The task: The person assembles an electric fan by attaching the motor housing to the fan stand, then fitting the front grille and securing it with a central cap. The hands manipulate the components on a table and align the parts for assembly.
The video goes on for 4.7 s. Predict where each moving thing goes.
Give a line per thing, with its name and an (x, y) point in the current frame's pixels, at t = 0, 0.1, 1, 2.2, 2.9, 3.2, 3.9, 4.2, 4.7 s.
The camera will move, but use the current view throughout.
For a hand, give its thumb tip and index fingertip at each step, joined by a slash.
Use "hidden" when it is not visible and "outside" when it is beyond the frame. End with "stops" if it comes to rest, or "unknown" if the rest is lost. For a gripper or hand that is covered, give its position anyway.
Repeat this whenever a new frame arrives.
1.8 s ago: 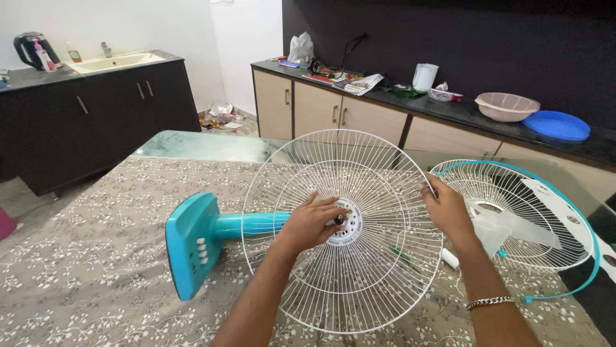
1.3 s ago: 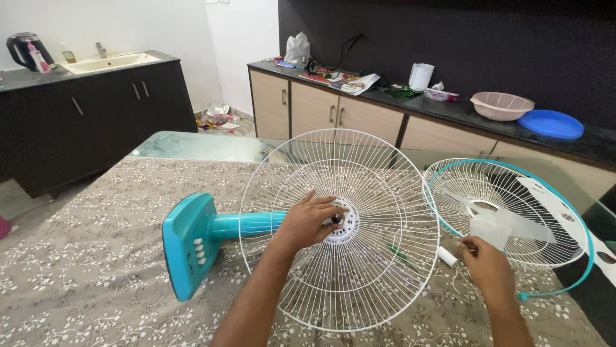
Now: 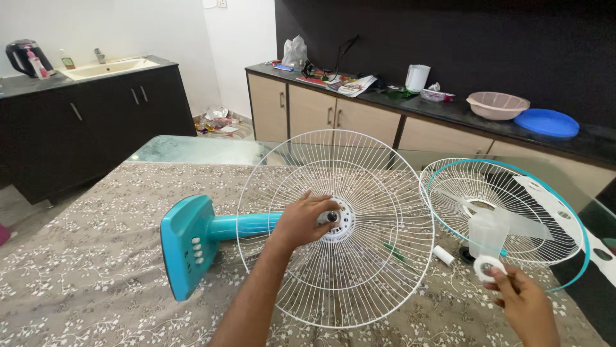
white plastic ring nut: (489, 269) (477, 255) (333, 218) stops
left hand: (336, 224)/(337, 210) (335, 225)/(334, 207) (336, 234)/(340, 201) (329, 246)/(336, 196) stops
right hand: (497, 270)/(497, 268) (490, 261)/(488, 254) (335, 220)/(337, 211) (335, 236)/(340, 208) stops

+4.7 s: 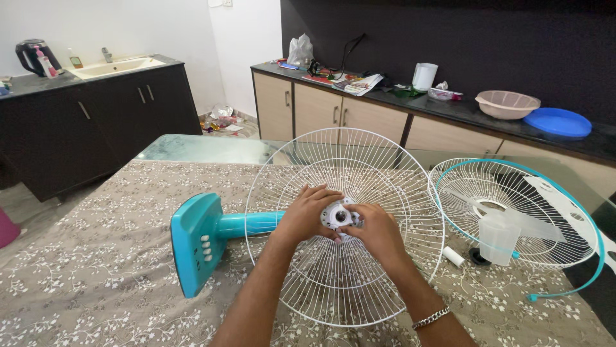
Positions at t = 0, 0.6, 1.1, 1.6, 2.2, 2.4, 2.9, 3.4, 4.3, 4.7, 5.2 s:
left hand: (336, 246)/(342, 195) (336, 246)/(342, 195) (335, 245)/(343, 196) (336, 244)/(342, 195) (334, 245)/(341, 196) (332, 245)/(341, 196) (335, 247)/(338, 187) stops
right hand: (340, 232)/(347, 210) (340, 233)/(347, 211) (331, 241)/(344, 208) (337, 233)/(351, 208) (333, 239)/(341, 207) (335, 236)/(345, 207) (332, 235)/(349, 209) (335, 231)/(350, 212) (336, 236)/(349, 205) (333, 235)/(347, 215) (339, 237)/(355, 218)

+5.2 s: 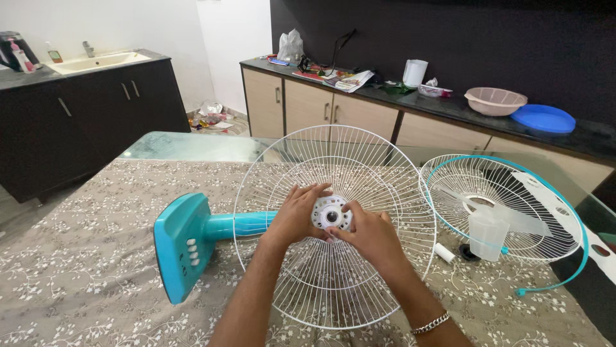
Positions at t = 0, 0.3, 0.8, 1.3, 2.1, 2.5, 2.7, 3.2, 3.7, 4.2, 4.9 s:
right hand: (330, 236)/(346, 217) (330, 235)/(345, 217) (334, 228)/(352, 219) (328, 236)/(345, 212) (329, 231)/(337, 214) (329, 238)/(339, 209) (332, 237)/(326, 208) (331, 233)/(325, 214) (328, 230)/(347, 219) (330, 232)/(326, 208) (336, 232)/(345, 216)

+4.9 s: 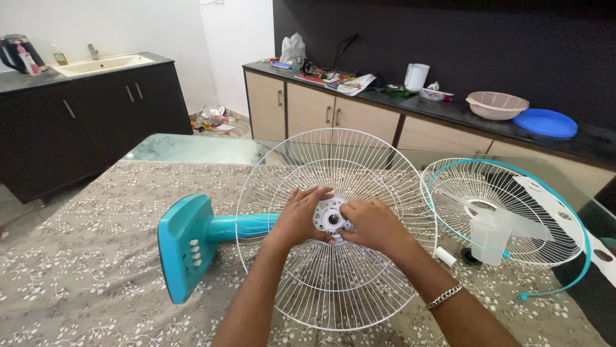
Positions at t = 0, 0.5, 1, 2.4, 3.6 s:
right hand: (339, 235)/(347, 219) (330, 235)/(332, 208) stops

